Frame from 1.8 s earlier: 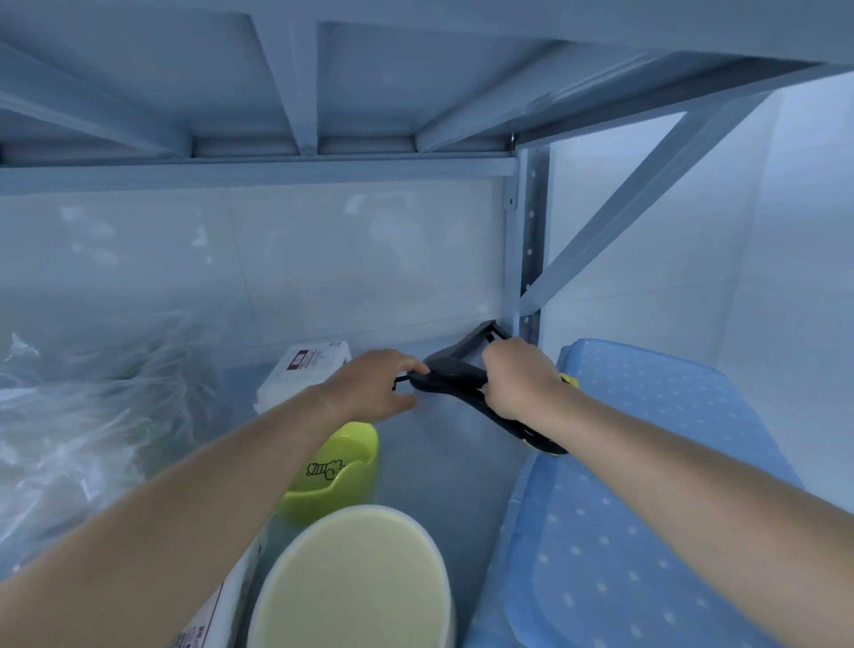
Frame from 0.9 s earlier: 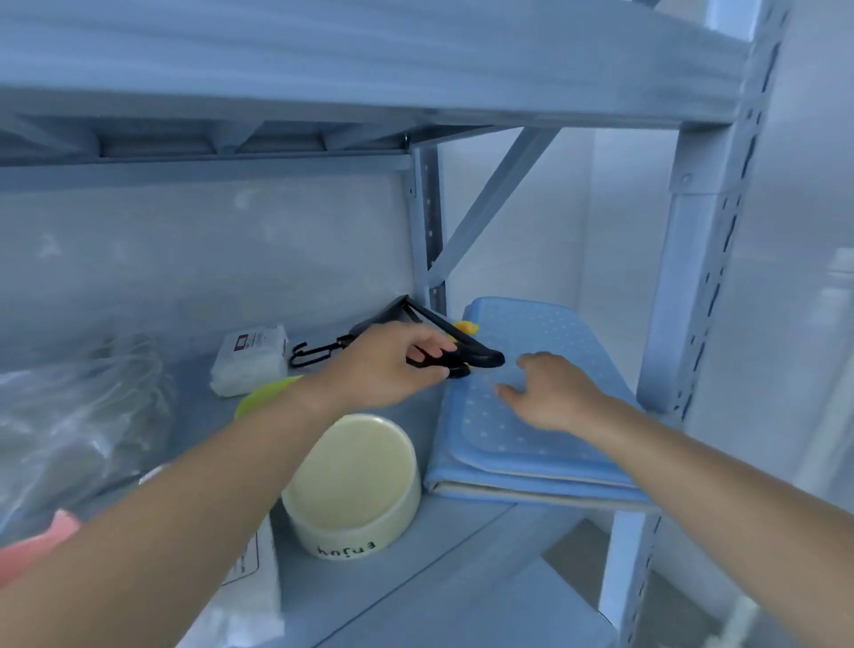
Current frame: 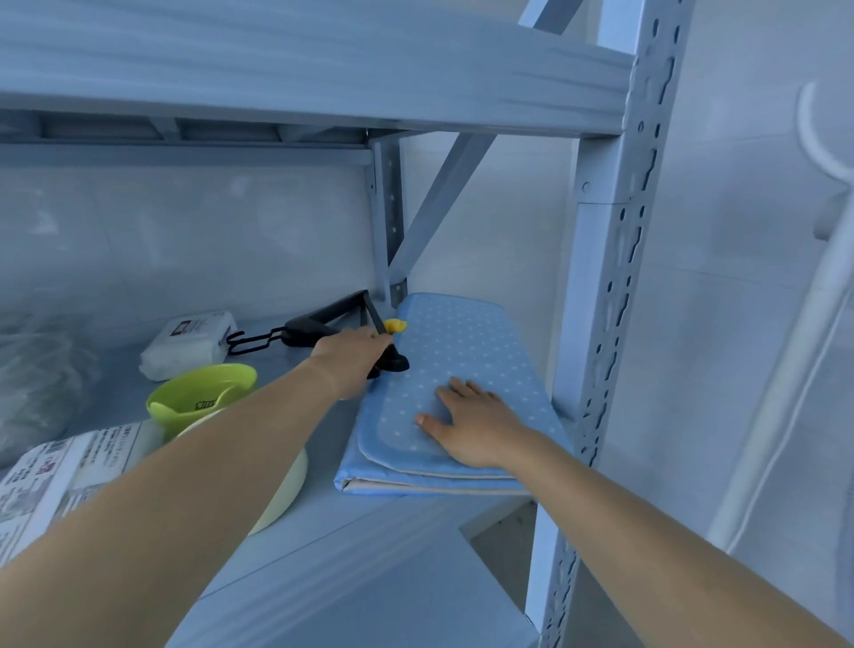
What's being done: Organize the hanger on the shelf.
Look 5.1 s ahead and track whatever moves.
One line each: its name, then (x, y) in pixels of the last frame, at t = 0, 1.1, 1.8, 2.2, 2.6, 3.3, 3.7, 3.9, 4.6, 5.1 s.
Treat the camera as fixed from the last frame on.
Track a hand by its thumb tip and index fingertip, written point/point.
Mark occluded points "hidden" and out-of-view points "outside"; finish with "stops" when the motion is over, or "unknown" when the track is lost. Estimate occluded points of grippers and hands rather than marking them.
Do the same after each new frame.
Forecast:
black clothes hangers: (340, 331) (353, 310) (358, 321) (335, 325) (336, 325) (330, 329) (324, 331) (323, 332) (325, 331) (335, 316)
left hand: (354, 375)/(385, 341) (374, 328)/(390, 311) (387, 352)/(400, 316) (362, 350)/(370, 338) (355, 352)/(375, 335) (326, 346)/(352, 304) (300, 368)/(307, 342) (296, 369)/(297, 346) (294, 346)/(308, 349) (306, 327)/(325, 326)
right hand: (418, 415)/(437, 381) (437, 419)/(426, 383) (450, 400)/(442, 368) (439, 396)/(429, 364) (443, 388)/(434, 360) (408, 360)/(407, 325) (368, 347)/(363, 332) (373, 344)/(374, 349) (365, 340)/(371, 340) (377, 327)/(376, 322)

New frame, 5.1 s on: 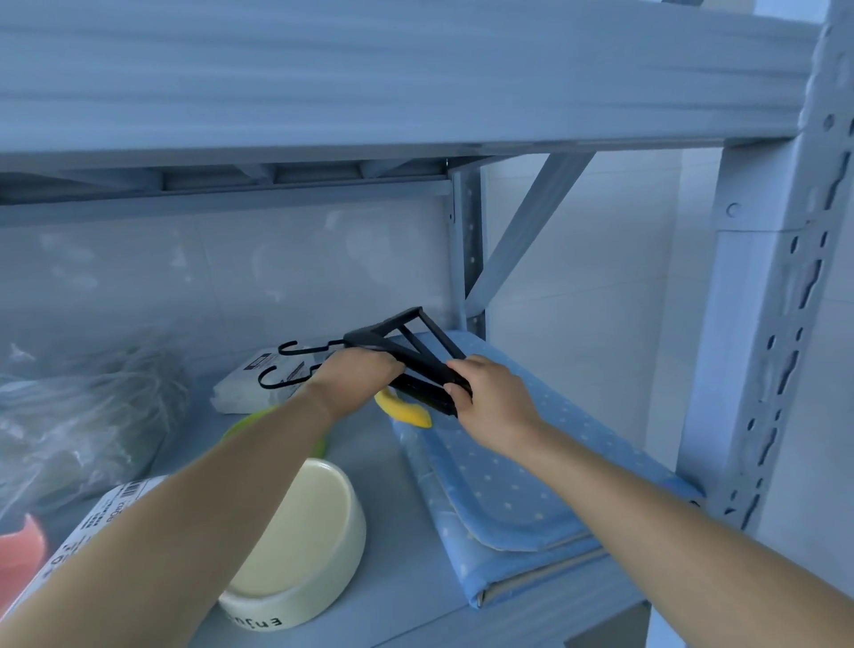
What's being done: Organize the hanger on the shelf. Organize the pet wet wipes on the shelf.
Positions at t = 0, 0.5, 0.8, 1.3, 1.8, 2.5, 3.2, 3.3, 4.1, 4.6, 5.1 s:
black clothes hangers: (406, 358) (396, 369) (385, 368) (400, 374) stops
cream pet bowl with paw print: (296, 541) (296, 541) (296, 541) (296, 541) (303, 526) (337, 531) (346, 535) (333, 528) (326, 516) (314, 538) (362, 574)
white Kojima wet wipes pack: (113, 514) (113, 514) (113, 514) (113, 514) (127, 594) (94, 591) stops
left hand: (375, 370)/(395, 370) (340, 389)/(347, 379) (305, 406)/(305, 392) (222, 471)/(219, 451) (198, 480)/(205, 464) (317, 530)/(325, 491) (352, 606)/(342, 509) (342, 584)/(339, 510) (286, 493)/(284, 436) (281, 456)/(304, 441) (318, 499)/(343, 484)
right hand: (449, 377)/(449, 370) (438, 390)/(437, 381) (419, 404)/(427, 381) (359, 429)/(352, 389) (276, 479)/(285, 450) (324, 483)/(338, 475) (357, 493)/(345, 472) (356, 484)/(343, 450) (358, 436)/(391, 467) (366, 507)/(357, 472) (388, 522)/(369, 490)

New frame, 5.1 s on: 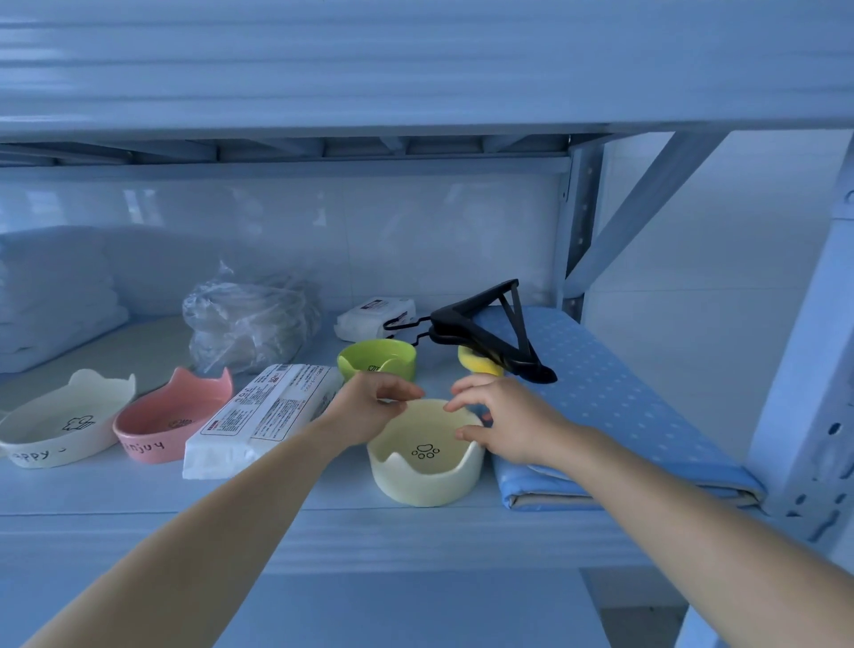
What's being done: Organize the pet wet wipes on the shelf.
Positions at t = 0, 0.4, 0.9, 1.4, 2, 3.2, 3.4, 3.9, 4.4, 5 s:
cream pet bowl with paw print: (426, 453) (427, 450) (427, 451) (433, 433) stops
white Kojima wet wipes pack: (264, 417) (264, 417) (264, 417) (264, 417) (264, 417) (263, 422) (262, 423) (247, 395) (235, 397) (290, 434)
left hand: (402, 406)/(423, 397) (412, 403)/(423, 403) (419, 475)/(417, 456) (416, 450)/(416, 427) (406, 462)/(410, 421) (229, 475)/(258, 405) (230, 467)/(256, 409) (203, 438)/(218, 357) (203, 348)/(207, 297) (257, 394)/(285, 366)
right hand: (451, 431)/(441, 406) (454, 422)/(446, 407) (450, 465)/(450, 446) (450, 441)/(458, 436) (445, 452)/(442, 425) (236, 482)/(266, 407) (237, 483)/(270, 406) (236, 427)/(252, 363) (261, 347)/(276, 302) (272, 397)/(284, 388)

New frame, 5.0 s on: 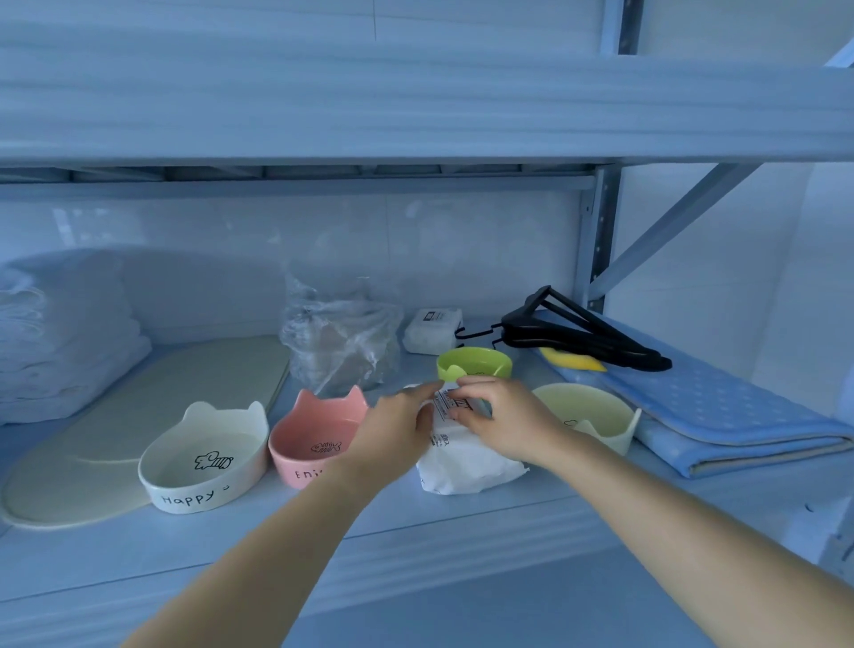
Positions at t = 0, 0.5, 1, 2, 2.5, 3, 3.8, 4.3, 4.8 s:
left hand: (427, 405)/(442, 376) (443, 412)/(460, 407) (512, 392)/(521, 377) (727, 420)/(718, 420) (732, 422)/(729, 416) (742, 415)/(744, 419) (724, 428)/(701, 397) (714, 405)/(713, 384) (652, 394)/(651, 353)
right hand: (449, 406)/(445, 397) (455, 413)/(448, 410) (567, 382)/(557, 368) (736, 427)/(706, 405) (730, 425)/(697, 402) (746, 415)/(717, 396) (711, 408)/(684, 385) (739, 408)/(715, 387) (739, 416)/(714, 392)

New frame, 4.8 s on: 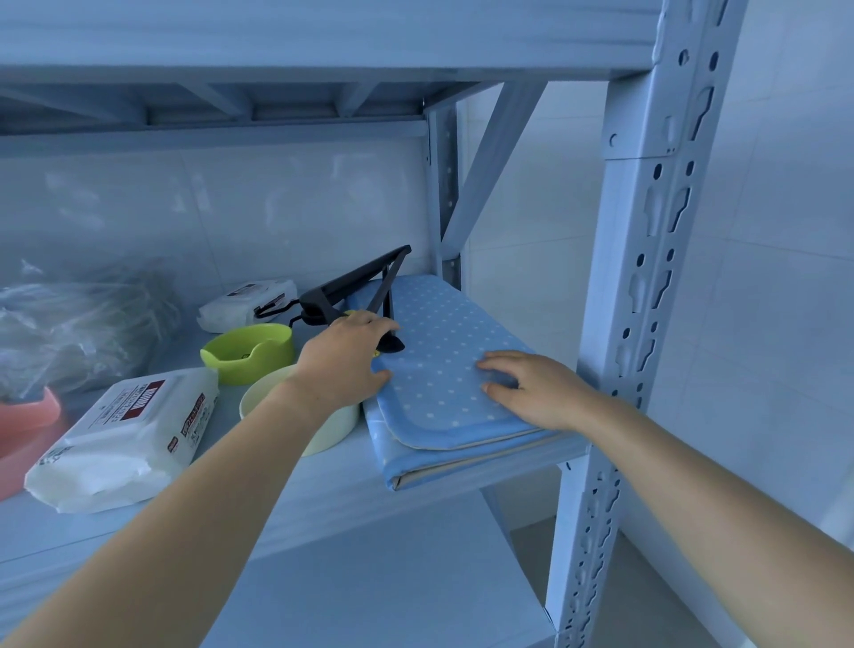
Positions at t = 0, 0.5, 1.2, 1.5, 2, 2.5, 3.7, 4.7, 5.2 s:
black clothes hangers: (351, 298) (358, 300) (356, 302) (358, 302) (365, 307) (396, 273) (417, 316) (441, 313) (448, 321)
left hand: (389, 366)/(398, 320) (380, 362)/(375, 312) (349, 338)/(361, 320) (358, 334)/(373, 320) (352, 332)/(363, 329) (381, 298)/(386, 301) (417, 325)/(425, 327) (429, 324)/(431, 325) (450, 328)/(449, 331)
right hand: (482, 382)/(474, 357) (418, 339)/(410, 312) (378, 358)/(373, 325) (386, 366)/(377, 296) (396, 353)/(370, 310) (417, 314)/(398, 283) (447, 344)/(437, 327) (470, 353)/(457, 321) (502, 380)/(492, 325)

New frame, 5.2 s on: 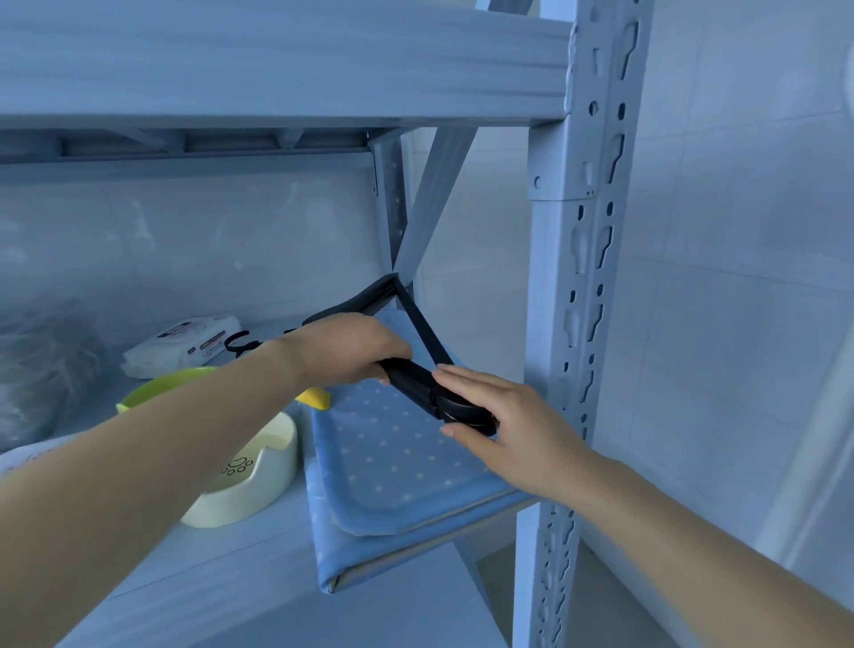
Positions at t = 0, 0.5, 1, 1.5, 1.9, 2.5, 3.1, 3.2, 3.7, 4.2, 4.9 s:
black clothes hangers: (396, 355) (407, 369) (401, 361) (394, 355) (392, 356) (405, 340) stops
white Kojima wet wipes pack: (180, 345) (180, 345) (180, 345) (180, 345) (180, 345) (180, 345) (180, 345) (180, 345) (170, 342) (175, 343) (212, 340)
left hand: (392, 369)/(392, 372) (419, 424)/(444, 380) (393, 535)/(403, 461) (397, 510)/(400, 446) (369, 484)/(381, 425) (193, 391)/(199, 383) (137, 363)/(148, 346) (147, 360)/(158, 343) (153, 352)/(165, 334) (160, 357)/(157, 344) (185, 357)/(204, 333)
right hand: (443, 425)/(431, 367) (468, 473)/(455, 412) (452, 447)/(434, 394) (454, 428)/(433, 380) (422, 429)/(417, 371) (258, 391)/(254, 357) (177, 354)/(177, 332) (181, 351)/(183, 331) (182, 339)/(192, 324) (169, 356)/(184, 328) (225, 347)/(238, 331)

